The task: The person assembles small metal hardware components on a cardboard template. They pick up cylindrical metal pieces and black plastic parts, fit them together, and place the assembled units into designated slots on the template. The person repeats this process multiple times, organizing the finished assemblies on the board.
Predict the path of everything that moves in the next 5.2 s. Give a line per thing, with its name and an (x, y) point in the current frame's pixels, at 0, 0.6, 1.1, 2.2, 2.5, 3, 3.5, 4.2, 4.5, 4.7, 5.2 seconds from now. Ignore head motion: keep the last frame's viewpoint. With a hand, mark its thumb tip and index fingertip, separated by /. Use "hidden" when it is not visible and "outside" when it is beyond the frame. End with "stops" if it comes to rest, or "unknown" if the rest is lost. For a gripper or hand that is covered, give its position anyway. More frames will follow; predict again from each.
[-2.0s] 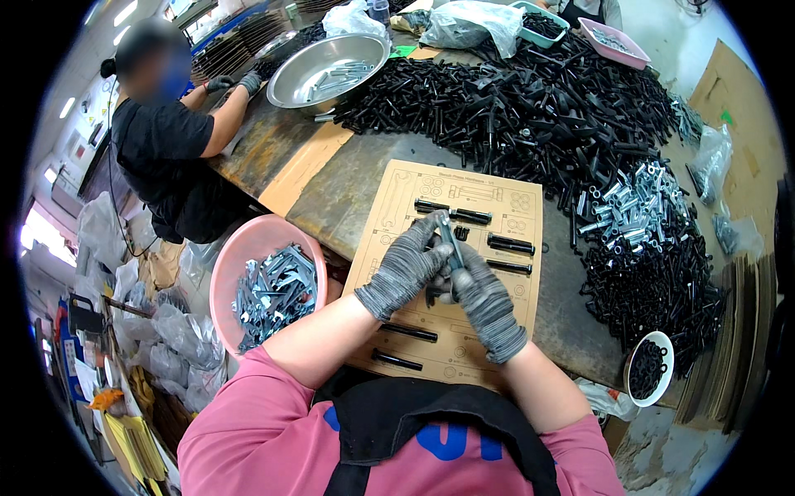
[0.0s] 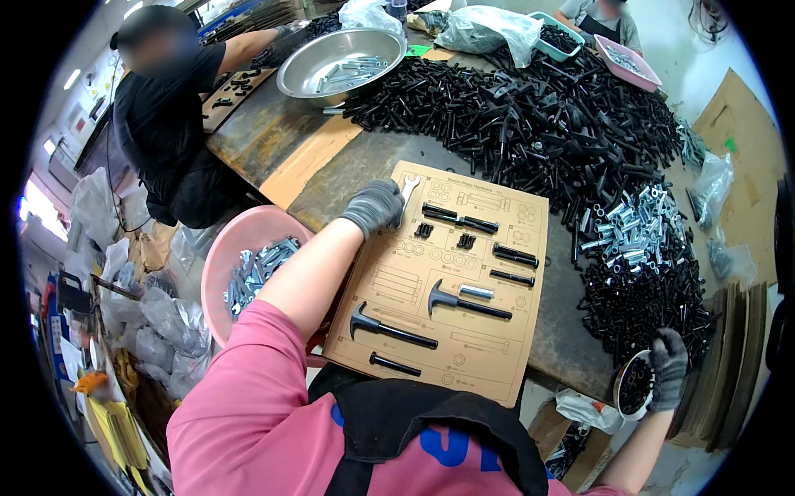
bunch of black washers: hidden (429, 206) (437, 180) (434, 191) (443, 194) (446, 194) (449, 195) (443, 195) (436, 190) stops
left hand: (399, 200)/(391, 194) (429, 215)/(437, 195) (436, 178)/(434, 177) (432, 189)/(432, 182) (433, 193)/(437, 187) (433, 193)/(434, 190) (436, 191)/(432, 191) (443, 197)/(444, 189) (434, 182)/(433, 176) (382, 203)/(384, 197) (343, 362)/(340, 316)
right hand: (655, 344)/(656, 338) (436, 212)/(430, 206) (451, 180)/(453, 182) (448, 201)/(450, 199) (459, 201)/(458, 195) (457, 198)/(460, 195) (457, 185)/(458, 187) (522, 203)/(527, 207) (626, 290)/(630, 291) (651, 364)/(656, 362) (540, 318)/(542, 300)

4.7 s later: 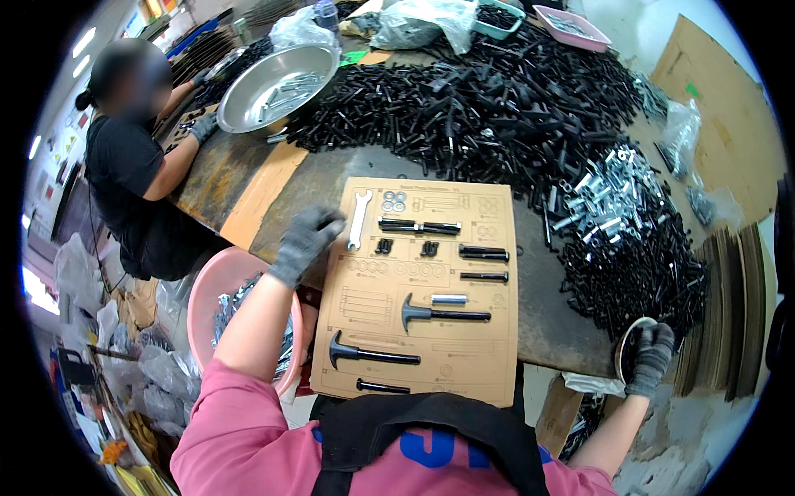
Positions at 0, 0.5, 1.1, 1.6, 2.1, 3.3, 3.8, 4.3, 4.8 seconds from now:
printed cardboard template: (421, 285) (418, 286) (410, 282) (310, 258) (272, 234) (235, 217) stops
left hand: (339, 226)/(340, 219) (333, 392)/(321, 346) (305, 366)/(300, 342) (233, 331)/(243, 311) (213, 304)/(222, 292) (432, 256)/(434, 225) (437, 257)/(437, 229) (437, 257)/(437, 230) (441, 195)/(438, 161)
right hand: (650, 331)/(655, 327) (523, 311)/(521, 293) (499, 321)/(490, 299) (389, 298)/(376, 281) (345, 276)/(333, 263) (493, 269)/(495, 250) (486, 149)/(478, 133) (499, 130)/(499, 124) (463, 226)/(467, 226)

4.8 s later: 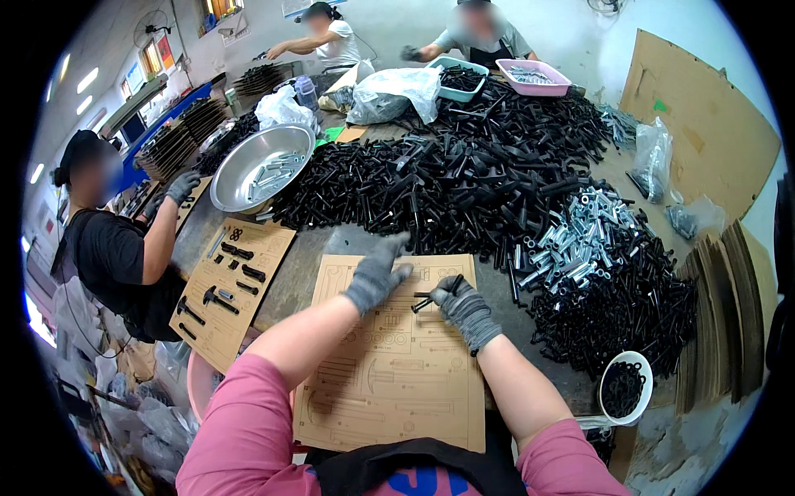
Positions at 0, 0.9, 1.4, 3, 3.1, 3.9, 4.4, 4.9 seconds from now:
pair of black bolts: (424, 301) (422, 299) (367, 285) (368, 300) stops
pair of black bolts: (455, 286) (451, 282) (410, 279) (409, 298) (408, 298) (401, 301) stops
left hand: (410, 267)/(405, 236) (376, 250)/(379, 242) (365, 292)/(368, 284) (361, 304)/(369, 290) (360, 304)/(369, 289) (384, 329)/(385, 321) (387, 325)/(390, 312) (390, 323)/(392, 310)
right hand: (432, 293)/(436, 293) (431, 284)/(432, 282) (417, 278)/(418, 271) (417, 302)/(418, 290) (417, 302)/(416, 290) (527, 257)/(525, 253) (516, 261)/(522, 254) (421, 365)/(421, 357)

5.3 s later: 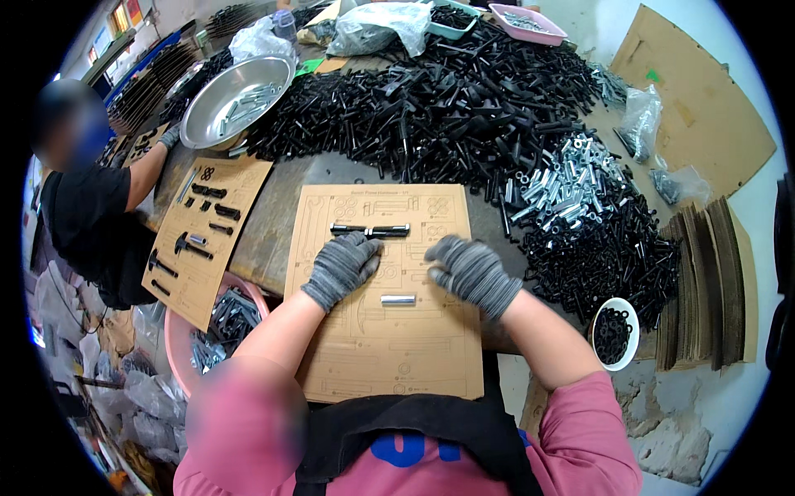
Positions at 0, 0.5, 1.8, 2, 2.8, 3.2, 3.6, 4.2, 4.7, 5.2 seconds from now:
black T-shaped hook bar: hidden hidden (413, 317) (416, 321) (397, 314) stops
black T-shaped hook bar: hidden hidden hidden hidden (484, 315) (343, 343) (335, 358) stops
left hand: (376, 258)/(377, 246) (374, 262)/(375, 250) (376, 289)/(376, 270) (385, 324)/(379, 307) (366, 321)/(363, 297) (312, 339)/(318, 317) (302, 361)/(307, 343) (293, 321)/(292, 298) (347, 315)/(351, 295) (347, 322)/(351, 301)
right hand: (433, 268)/(433, 255) (553, 140)/(549, 117) (443, 295)/(452, 290) (470, 282)/(482, 274) (489, 303)/(492, 293) (371, 354)/(366, 336) (382, 365)/(386, 352) (509, 310)/(510, 296) (636, 260)/(654, 248) (633, 250)/(649, 242)

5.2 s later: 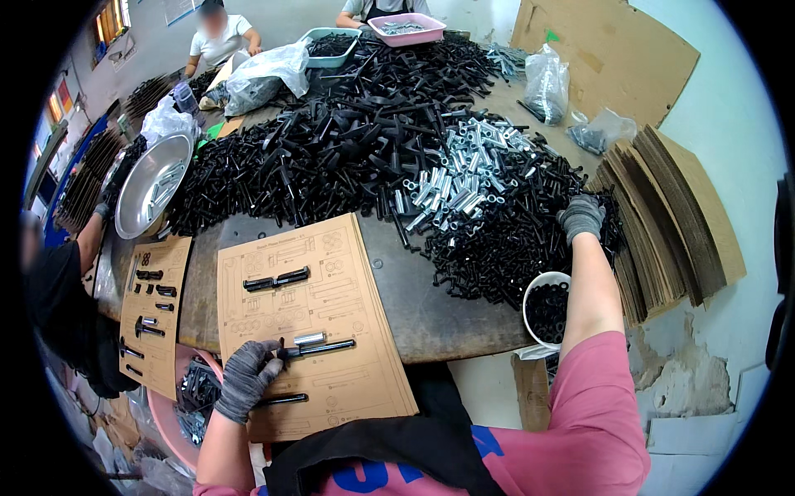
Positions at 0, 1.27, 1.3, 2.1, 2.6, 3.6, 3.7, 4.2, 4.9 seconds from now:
pair of black bolts: hidden (356, 289) (351, 290) (337, 287) stops
long black bolt: hidden hidden hidden hidden hidden (414, 304) (377, 319) (287, 424) (298, 424)
left hand: (277, 367)/(275, 348) (339, 288)/(352, 258) (336, 285)/(350, 258) (327, 296)/(328, 279) (328, 294)/(329, 275) (224, 367)/(213, 351) (225, 392)/(219, 377) (251, 408)/(242, 384) (286, 432)/(282, 421)
right hand: (561, 214)/(577, 200) (364, 307)/(360, 288) (355, 310)/(349, 291) (348, 313)/(349, 298) (360, 313)/(358, 292) (406, 321)/(406, 307) (380, 333)/(379, 321) (306, 428)/(306, 414) (330, 424)/(325, 414)

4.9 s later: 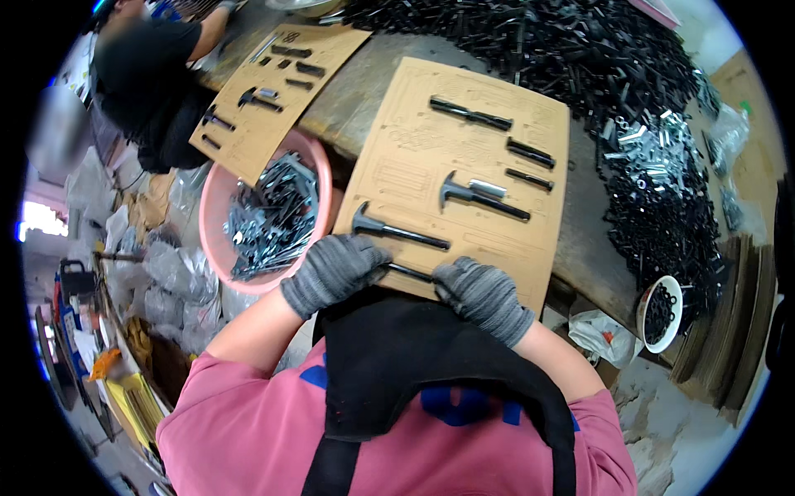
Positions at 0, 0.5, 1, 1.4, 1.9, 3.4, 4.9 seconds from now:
bunch of small black screws: hidden hidden (604, 223) (601, 228) (504, 146) (476, 143) (463, 137)
left hand: (378, 275)/(381, 260) (472, 242)/(487, 216) (592, 220)/(605, 208) (588, 217)/(591, 209) (500, 151)/(502, 141) (468, 151)/(467, 136) (583, 226)/(597, 226)
right hand: (437, 288)/(438, 276) (618, 253)/(629, 244) (598, 241)/(606, 232) (601, 251)/(607, 242) (611, 237)/(614, 227) (501, 138)/(500, 134) (592, 249)/(598, 242)

